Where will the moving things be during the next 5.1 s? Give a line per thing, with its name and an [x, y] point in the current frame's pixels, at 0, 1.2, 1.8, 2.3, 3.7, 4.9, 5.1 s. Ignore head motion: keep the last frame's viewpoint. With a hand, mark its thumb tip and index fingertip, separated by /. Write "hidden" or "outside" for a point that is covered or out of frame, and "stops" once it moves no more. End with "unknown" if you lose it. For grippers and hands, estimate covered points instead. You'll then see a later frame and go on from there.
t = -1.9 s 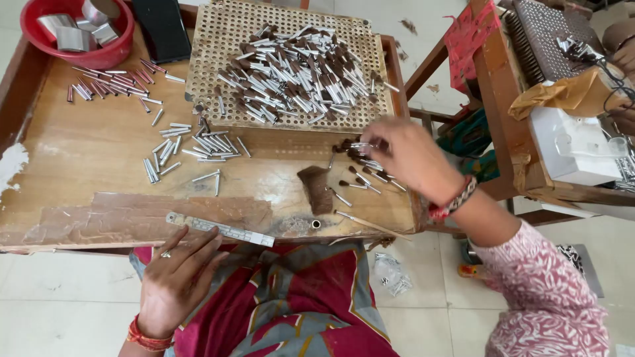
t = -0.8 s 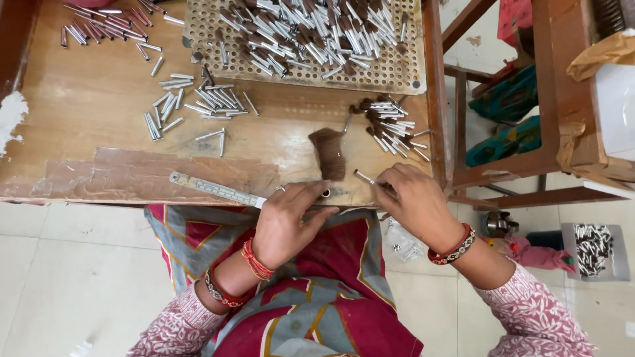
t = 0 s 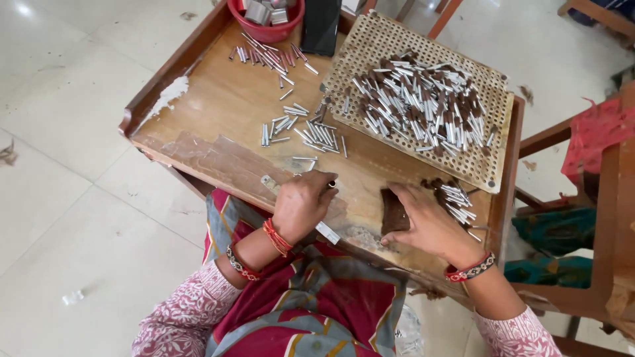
steel ruler: [301, 209] [301, 209] [301, 203] [279, 219] [304, 197] stops
small brass cylinder: [331, 184] [328, 182] [328, 182] [328, 182] [402, 240] [435, 253] hidden
left hand: [333, 193]/[334, 177] [382, 241]/[382, 203] [326, 229]/[323, 216] [282, 241]/[295, 221] [398, 248]/[403, 237] [373, 216]/[377, 186] [370, 231]/[380, 212]
right hand: [384, 242]/[389, 182] [441, 262]/[422, 213] [397, 282]/[393, 270] [337, 219]/[368, 187] [441, 285]/[450, 273] [407, 249]/[429, 209] [395, 263]/[396, 242]

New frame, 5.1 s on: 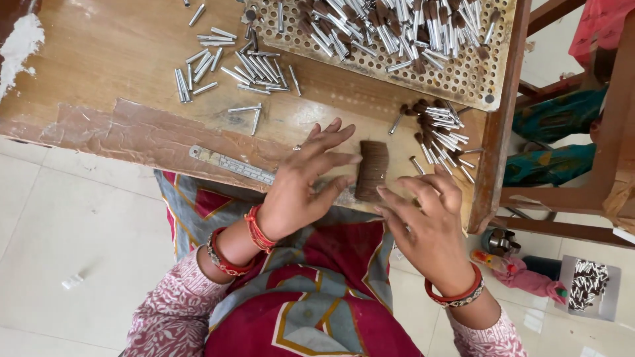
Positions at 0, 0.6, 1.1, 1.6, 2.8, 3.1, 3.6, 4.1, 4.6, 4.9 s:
flat stack of brown bristles: [372, 171] [376, 160] [378, 157] [372, 152] [375, 163] [376, 157] [381, 162] [380, 157] [369, 156] [369, 156]
small tuft of brown bristles: hidden hidden hidden [369, 202] hidden hidden hidden [366, 199] [353, 208] [363, 222]
left hand: [348, 183]/[357, 159] [364, 198]/[365, 186] [359, 188]/[363, 186] [350, 183]/[361, 163] [368, 174]/[381, 130] [368, 184]/[387, 113] [369, 183]/[390, 121] [373, 178]/[391, 116] [348, 214]/[344, 201] [348, 227]/[353, 222]
right hand: [382, 212]/[380, 190] [376, 196]/[376, 184] [381, 193]/[383, 185] [378, 213]/[380, 206] [400, 212]/[376, 191] [381, 207]/[376, 195] [382, 204]/[377, 200] [377, 209]/[372, 201] [366, 218]/[367, 211] [371, 230]/[371, 223]

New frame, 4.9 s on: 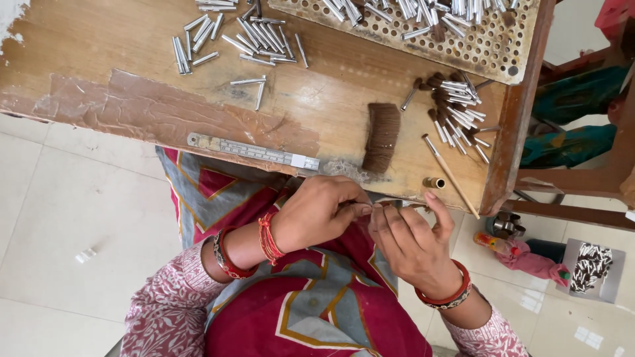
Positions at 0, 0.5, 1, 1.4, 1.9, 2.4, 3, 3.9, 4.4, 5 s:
small brass cylinder: [435, 183] [435, 183] [435, 183] [428, 193] [407, 205] [403, 208] [378, 199] [360, 184] [361, 182] [369, 183]
small tuft of brown bristles: [371, 205] [379, 221] [430, 207] [427, 202] [405, 208] hidden hidden hidden hidden hidden
left hand: [356, 210]/[361, 205] [371, 224]/[376, 223] [400, 200]/[398, 187] [407, 201]/[424, 181] [388, 212]/[400, 199] [380, 214]/[390, 190] [336, 200]/[336, 160] [310, 192]/[304, 166] [355, 193]/[349, 167] [372, 198]/[360, 171]
right hand: [379, 214]/[379, 207] [382, 230]/[387, 217] [435, 215]/[441, 212] [440, 200]/[438, 194] [408, 215]/[415, 201] [392, 228]/[414, 201] [360, 210]/[370, 188] [348, 193]/[358, 176] [356, 193]/[361, 174] [371, 194]/[372, 177]

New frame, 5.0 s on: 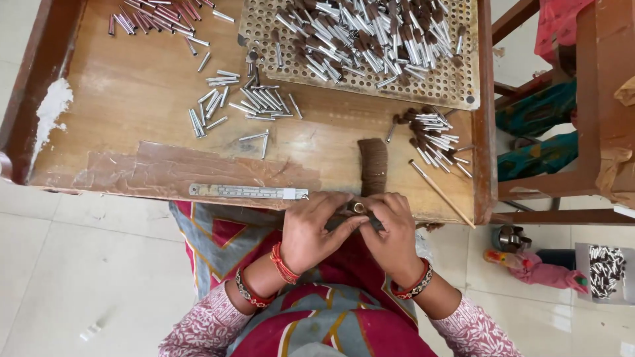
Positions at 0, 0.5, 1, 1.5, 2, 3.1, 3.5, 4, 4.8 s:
small brass cylinder: [358, 207] [354, 200] [343, 205] [346, 195] stops
small tuft of brown bristles: hidden [354, 201] [341, 204] [358, 212] [347, 225] [349, 236] [361, 234] [363, 223] [355, 233]
left hand: [362, 220]/[348, 197] [344, 209]/[344, 195] [335, 215]/[336, 201] [342, 222]/[345, 214] [339, 226]/[351, 229] [346, 237]/[350, 238] [333, 219]/[331, 221] [234, 117]/[228, 112] [337, 224]/[341, 222]
right hand: [364, 219]/[362, 203] [355, 216]/[358, 192] [343, 211]/[343, 202] [370, 221]/[364, 213] [359, 227]/[356, 218] [359, 246]/[354, 231] [365, 241]/[363, 232] [372, 226]/[373, 217] [364, 233]/[366, 226]

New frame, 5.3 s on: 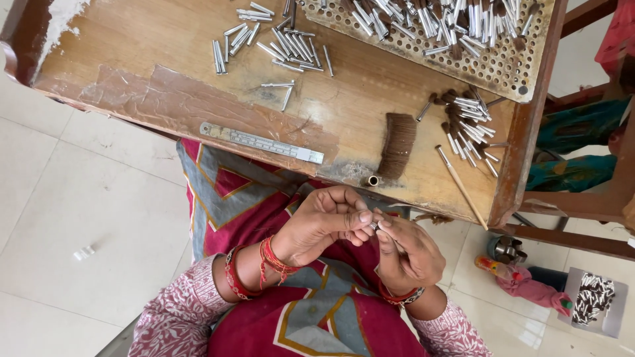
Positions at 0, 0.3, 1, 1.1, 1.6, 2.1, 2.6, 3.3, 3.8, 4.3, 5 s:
thin wooden stick with metal tip: [462, 187] [462, 187] [462, 187] [462, 187] [462, 187] [462, 187] [462, 187] [451, 210] [404, 230] [448, 193] [456, 182]
silver metal ferrule: [372, 224] [365, 215] [367, 219] [368, 221] [369, 222] [372, 216] [371, 220] [345, 163] [360, 177] [363, 187] [379, 205]
left hand: [361, 213]/[364, 213] [356, 208]/[356, 205] [355, 213]/[357, 208] [356, 215]/[356, 209] [358, 217]/[359, 210] [357, 212]/[358, 205] [362, 218]/[362, 210] [343, 167]/[345, 162] [358, 185]/[358, 177] [363, 196]/[366, 183] [373, 218]/[370, 207]
right hand: [386, 227]/[388, 219] [373, 223]/[377, 213] [373, 229]/[376, 206] [365, 236]/[388, 196] [382, 234]/[384, 214] [364, 243]/[385, 213] [376, 233]/[395, 208] [437, 205]/[444, 189] [394, 224]/[388, 206] [445, 186]/[448, 177] [381, 211]/[383, 203]

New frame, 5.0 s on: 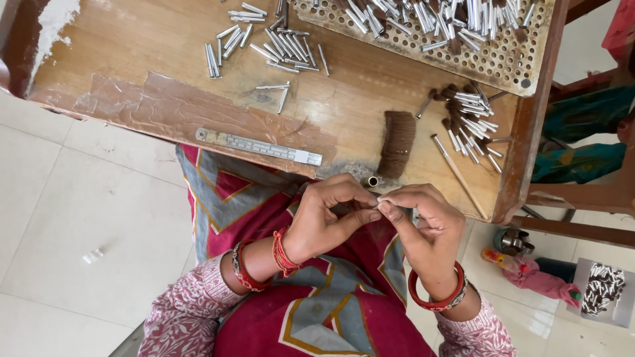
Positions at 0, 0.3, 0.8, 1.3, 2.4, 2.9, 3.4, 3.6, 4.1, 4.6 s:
steel ruler: [259, 147] [259, 147] [259, 147] [259, 147] [259, 147] [259, 147] [269, 152] [273, 151] [276, 153] [271, 148]
small tuft of brown bristles: hidden hidden [397, 195] [359, 203] [355, 216] [350, 207] [337, 193] [335, 191] [328, 186] [443, 141]
silver metal ferrule: [381, 201] [382, 202] [390, 204] [358, 207] [359, 215] [350, 211] [347, 199] [343, 196] [338, 193] [451, 153]
left hand: [376, 215]/[372, 204] [375, 217]/[377, 205] [358, 232]/[364, 225] [354, 211]/[354, 199] [357, 231]/[355, 224] [343, 207]/[347, 202] [302, 196]/[303, 163] [303, 197]/[308, 165] [305, 197]/[310, 171] [378, 167]/[388, 130]
right hand: [384, 207]/[385, 199] [389, 207]/[389, 200] [387, 216]/[389, 209] [367, 221]/[370, 212] [364, 218]/[363, 213] [351, 221]/[358, 208] [355, 209]/[351, 196] [351, 204]/[347, 194] [344, 203]/[341, 193] [452, 187]/[456, 172]

